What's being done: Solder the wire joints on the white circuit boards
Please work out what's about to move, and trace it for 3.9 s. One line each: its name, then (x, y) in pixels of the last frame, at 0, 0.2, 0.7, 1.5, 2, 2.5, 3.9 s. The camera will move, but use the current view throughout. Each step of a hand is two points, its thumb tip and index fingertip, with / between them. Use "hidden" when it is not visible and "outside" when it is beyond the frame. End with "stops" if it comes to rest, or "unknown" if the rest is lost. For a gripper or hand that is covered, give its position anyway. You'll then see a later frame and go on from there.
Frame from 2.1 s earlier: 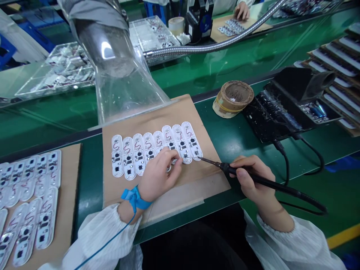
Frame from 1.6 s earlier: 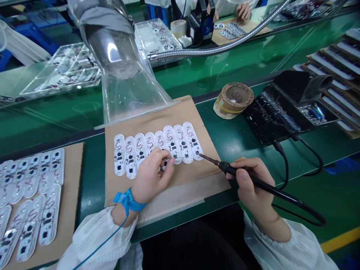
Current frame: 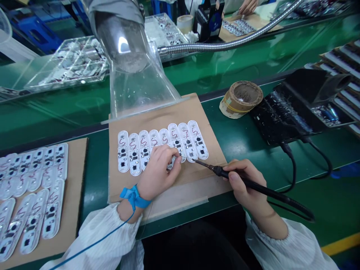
black soldering iron: (242, 179) (242, 179) (246, 178) (191, 183) (187, 180) (186, 181) (181, 180)
thin solder wire: (179, 154) (179, 154) (168, 156) (119, 164) (128, 167) stops
left hand: (177, 157)/(179, 160) (177, 157)/(179, 161) (165, 157)/(170, 159) (119, 164)/(118, 167) (126, 168)/(126, 171) (125, 167)/(126, 172) (122, 169)/(123, 173)
right hand: (227, 172)/(225, 171) (227, 173)/(225, 171) (234, 172)/(230, 169) (179, 176)/(178, 172) (177, 176)/(176, 173) (176, 176)/(175, 173) (171, 180)/(172, 174)

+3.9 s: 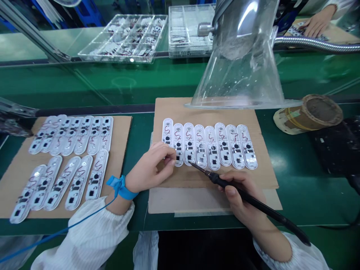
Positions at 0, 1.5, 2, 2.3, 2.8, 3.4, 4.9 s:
black soldering iron: (236, 189) (224, 189) (222, 189) (221, 189) (219, 189) (212, 178) (206, 178)
thin solder wire: (176, 157) (168, 158) (168, 158) (167, 159) (167, 159) (155, 150) (155, 149)
left hand: (171, 159)/(172, 164) (166, 159)/(165, 159) (165, 159)/(163, 161) (164, 159)/(162, 161) (162, 159)/(162, 161) (152, 150)/(151, 151) (152, 150)/(149, 152)
right hand: (224, 186)/(222, 179) (212, 181)/(210, 177) (210, 182)/(209, 178) (208, 184)/(208, 178) (207, 185)/(206, 178) (201, 169)/(199, 168) (195, 170)/(194, 168)

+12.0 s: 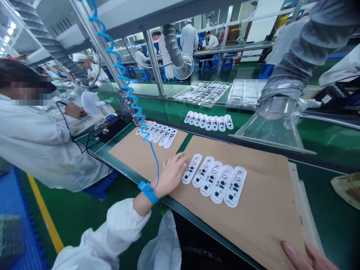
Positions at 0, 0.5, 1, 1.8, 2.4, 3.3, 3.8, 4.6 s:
thin solder wire: hidden hidden (150, 177) (174, 188) (203, 201) (163, 177) (140, 174) (195, 174)
brown cardboard sheet: (233, 186) (239, 185) (232, 180) (227, 178) (261, 197) stops
bunch of five white circuit boards: (213, 178) (258, 200) stops
pair of white circuit boards: (168, 137) (170, 134) (172, 143) (192, 157) (220, 177) (220, 181) stops
single white circuit board: (159, 134) (159, 134) (159, 134) (159, 134) (159, 134) (159, 134) (165, 136) (205, 169)
left hand: (184, 162)/(189, 156) (173, 140)/(173, 133) (163, 150)/(172, 139) (184, 158)/(192, 164) (199, 188)/(224, 187) (176, 147)/(184, 145) (164, 141)/(158, 137) (197, 165)/(209, 171)

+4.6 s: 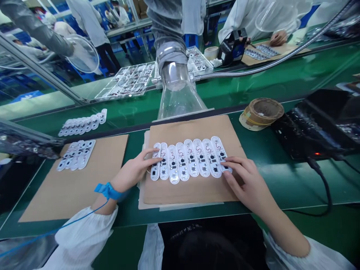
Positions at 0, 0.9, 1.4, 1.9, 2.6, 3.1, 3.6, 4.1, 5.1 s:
black soldering iron: outside outside outside (354, 140) (287, 167) (282, 167) (282, 168) (284, 167) (278, 166)
thin solder wire: (148, 172) (157, 193) (217, 183) (190, 144) (190, 154) (191, 154) (192, 155) stops
single white circuit board: (156, 161) (161, 154) stops
left hand: (146, 162)/(161, 160) (166, 174)/(171, 175) (208, 181)/(198, 194) (191, 147)/(187, 151) (188, 154)/(185, 159) (190, 155)/(188, 159) (191, 155)/(188, 160) (192, 156)/(189, 161) (192, 156)/(191, 159)
right hand: (225, 172)/(220, 166) (222, 180)/(220, 173) (241, 183)/(256, 197) unknown

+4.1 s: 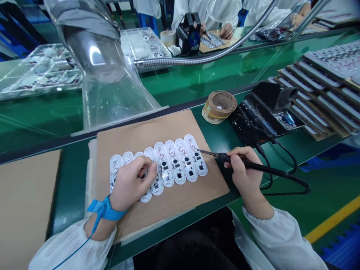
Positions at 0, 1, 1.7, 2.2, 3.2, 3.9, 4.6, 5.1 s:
black soldering iron: (241, 161) (236, 160) (232, 166) (228, 166) (224, 164) (222, 163) (213, 163) (211, 162)
thin solder wire: (154, 163) (156, 164) (148, 161) (151, 161) (147, 160) (144, 158) stops
left hand: (153, 164)/(150, 171) (153, 164)/(152, 169) (146, 163)/(146, 164) (149, 164)/(149, 166) (148, 163)/(147, 165) (145, 160)/(145, 162) stops
right hand: (231, 153)/(229, 157) (222, 153)/(221, 156) (223, 156)/(219, 161) (217, 157)/(214, 160) (215, 156)/(211, 159) (217, 153)/(211, 157) (207, 155)/(204, 159) (206, 155)/(204, 159)

